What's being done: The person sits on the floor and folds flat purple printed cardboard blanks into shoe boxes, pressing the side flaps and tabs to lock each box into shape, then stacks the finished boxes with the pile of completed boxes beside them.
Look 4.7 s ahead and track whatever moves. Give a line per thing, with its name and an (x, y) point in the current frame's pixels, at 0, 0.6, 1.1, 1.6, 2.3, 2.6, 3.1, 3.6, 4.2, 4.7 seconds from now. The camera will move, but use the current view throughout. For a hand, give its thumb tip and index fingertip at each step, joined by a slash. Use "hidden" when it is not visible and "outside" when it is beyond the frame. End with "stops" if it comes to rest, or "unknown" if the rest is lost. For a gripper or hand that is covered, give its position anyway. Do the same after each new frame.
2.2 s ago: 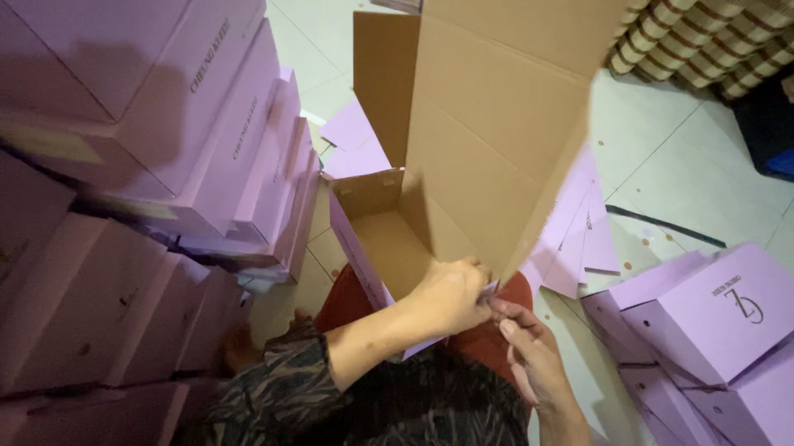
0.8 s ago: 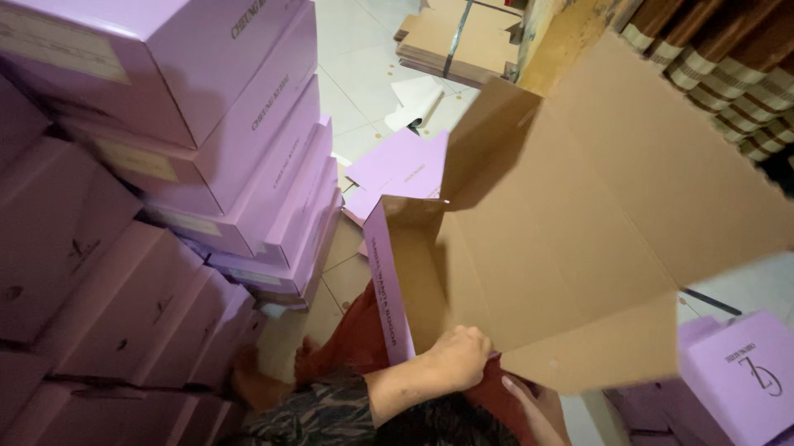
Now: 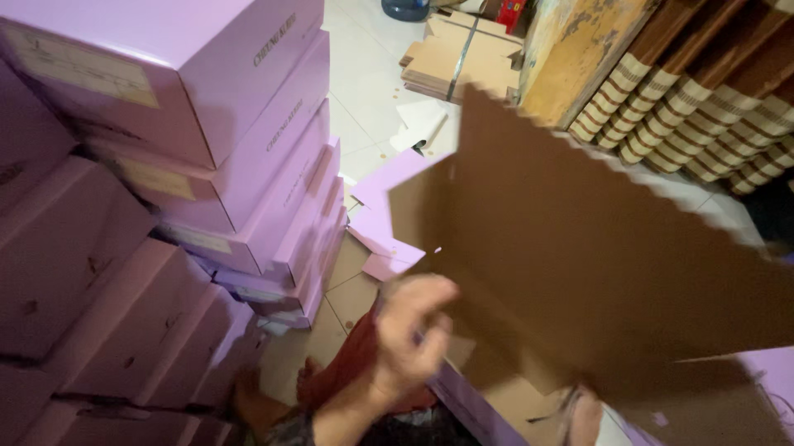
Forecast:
purple cardboard shoe box: (546, 316) (528, 330) (536, 332) (519, 345) (500, 342) (500, 342) (496, 338) (498, 344) (491, 347) (498, 345)
left hand: (440, 321)/(446, 293) (415, 300)/(418, 287) (407, 346)/(394, 261) (389, 337)/(405, 230) (346, 330)/(393, 263) (341, 306)/(393, 244) (365, 277)/(373, 265) (373, 277)/(392, 250) (387, 295)/(407, 272) (395, 344)/(428, 291)
right hand: (526, 370)/(533, 353) (641, 438)/(602, 385) (603, 438)/(655, 405) (629, 439)/(674, 383) (643, 415)/(656, 396) (659, 432)/(699, 402) (659, 423)/(700, 402) (733, 441)/outside (643, 430)/(612, 374) (604, 394)/(582, 342)

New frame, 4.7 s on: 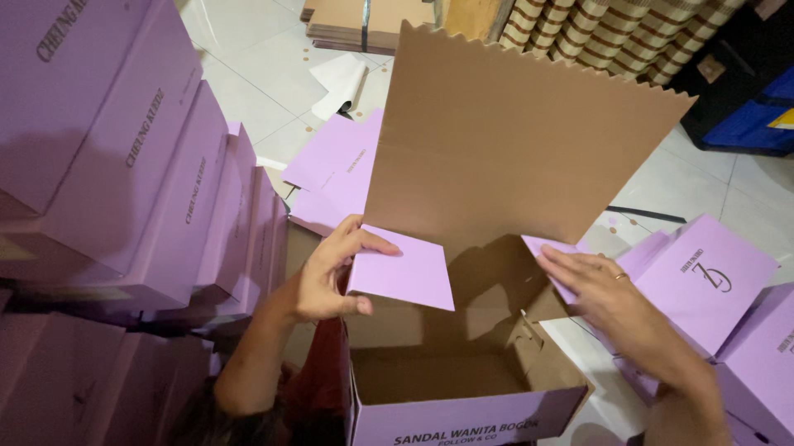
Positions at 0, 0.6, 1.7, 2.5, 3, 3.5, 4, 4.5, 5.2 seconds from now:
purple cardboard shoe box: (471, 285) (467, 289) (473, 335) (431, 320) (439, 323) (440, 329) (442, 331) (440, 334) (467, 339)
left hand: (372, 315)/(393, 252) (368, 290)/(393, 233) (374, 285)/(366, 224) (360, 210)/(364, 199) (362, 227)/(357, 212) (363, 223)/(355, 222) (356, 235)/(367, 234) (382, 259)/(378, 238) (383, 288)/(372, 290)
right hand: (574, 300)/(547, 260) (560, 260)/(565, 210) (600, 279)/(612, 266) (501, 266)/(502, 250) (505, 254)/(519, 236) (499, 254)/(502, 246) (518, 268)/(500, 267) (482, 284)/(486, 272) (590, 325)/(589, 321)

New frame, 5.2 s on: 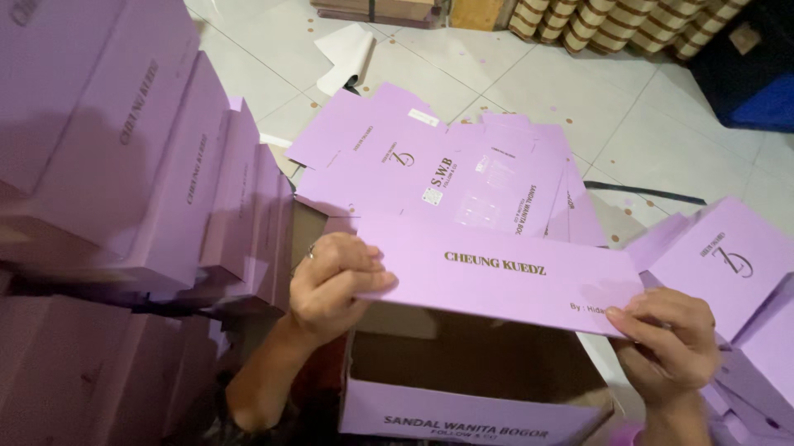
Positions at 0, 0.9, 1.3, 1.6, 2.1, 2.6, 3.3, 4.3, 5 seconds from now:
purple cardboard shoe box: (484, 328) (463, 316) (452, 310) (456, 319) (467, 327) (505, 356) (495, 336) (505, 318) (490, 326)
left hand: (396, 275)/(385, 277) (361, 278)/(352, 286) (319, 252)/(319, 254) (367, 291)/(358, 299) (380, 347)/(376, 345) (418, 423)/(425, 416) (415, 439)/(378, 339) (420, 438)/(415, 342) (409, 351)/(394, 285)
right hand: (614, 315)/(615, 312) (564, 369)/(597, 316) (558, 397)/(573, 328) (558, 367)/(565, 333) (555, 334)/(586, 307) (591, 401)/(632, 287) (574, 382)/(565, 293) (588, 339)/(587, 240) (532, 373)/(522, 280)

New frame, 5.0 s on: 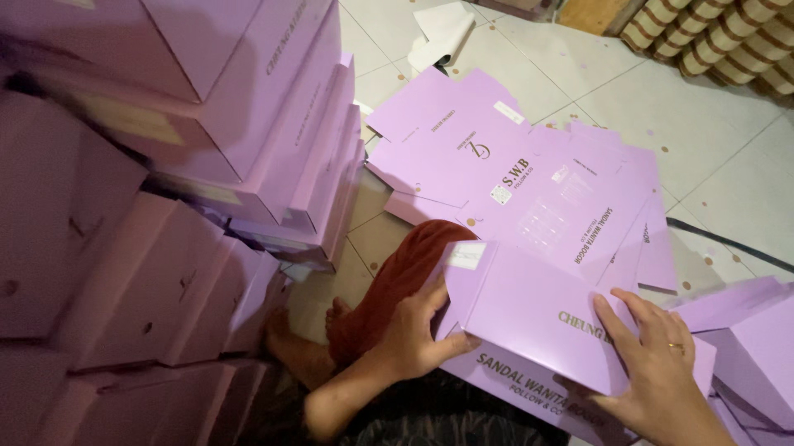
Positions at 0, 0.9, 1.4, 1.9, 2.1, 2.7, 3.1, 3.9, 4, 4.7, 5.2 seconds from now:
purple cardboard shoe box: (558, 341) (557, 342) (556, 339) (555, 343) (554, 352) (571, 352) (568, 345) (533, 346) (531, 345) (506, 336) (518, 354)
left hand: (476, 343)/(470, 275) (492, 294)/(503, 221) (495, 297)/(484, 269) (488, 294)/(473, 269) (495, 313)/(515, 255) (488, 359)/(552, 314) (494, 360)/(548, 305) (433, 373)/(472, 271) (429, 370)/(468, 270) (419, 381)/(439, 265) (436, 381)/(455, 315)
right hand: (582, 398)/(599, 303) (599, 409)/(596, 332) (598, 398)/(605, 339) (574, 417)/(587, 358) (560, 427)/(576, 363) (567, 421)/(563, 346) (573, 427)/(558, 364) outside/(694, 339) outside/(705, 353) outside/(608, 396) outside/(652, 385)

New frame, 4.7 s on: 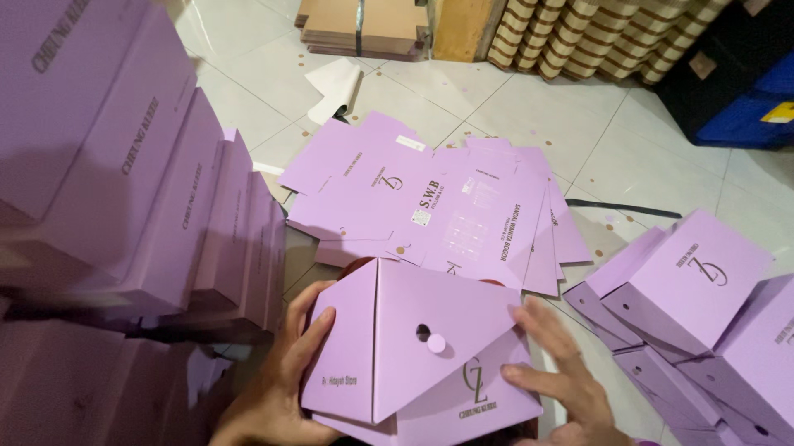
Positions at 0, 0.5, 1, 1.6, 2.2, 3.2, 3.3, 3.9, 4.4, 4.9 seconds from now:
purple cardboard shoe box: (416, 353) (406, 374) (415, 378) (415, 360) (411, 349) (400, 292) (405, 299) (398, 306) (417, 316) (501, 312)
left hand: (350, 424)/(335, 306) (351, 420)/(346, 351) (365, 392)/(358, 365) outside/(349, 362) outside/(385, 403) (414, 385)/(422, 378) (359, 343)/(360, 324) (309, 330)/(273, 281) (301, 335)/(294, 306) (322, 286)/(325, 294)
right hand: (507, 445)/(514, 378) (535, 435)/(537, 357) (550, 371)/(549, 342) (517, 367)/(498, 302) (532, 355)/(521, 305) (479, 356)/(479, 336) (476, 359)/(480, 332) (467, 356)/(475, 317) (477, 367)/(479, 322) (566, 348)/(552, 333)

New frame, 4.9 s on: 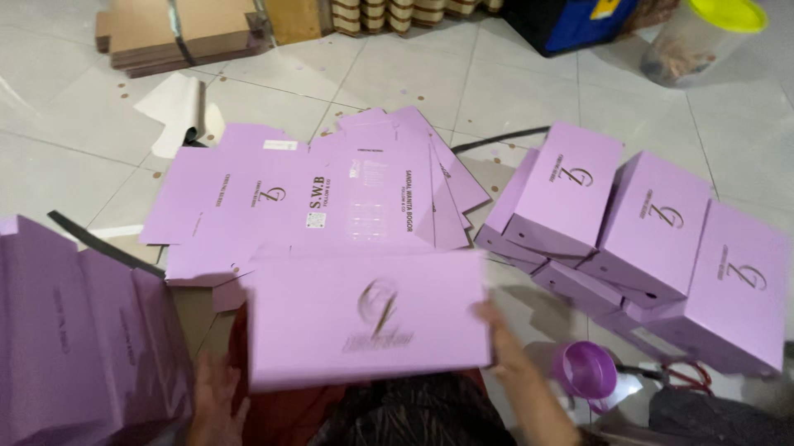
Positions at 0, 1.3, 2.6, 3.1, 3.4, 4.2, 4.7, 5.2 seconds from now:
purple cardboard shoe box: (368, 316) (695, 254) stops
left hand: (208, 348)/(226, 348) (324, 382)/(268, 340) (322, 384)/(266, 336) (322, 382)/(265, 336) (319, 381)/(266, 337) stops
right hand: (472, 301)/(464, 288) (571, 250)/(610, 213) (525, 225)/(529, 181) (527, 219)/(527, 180) (526, 219)/(526, 182) (515, 212)/(534, 180) (514, 212)/(532, 180) (407, 248)/(410, 260)

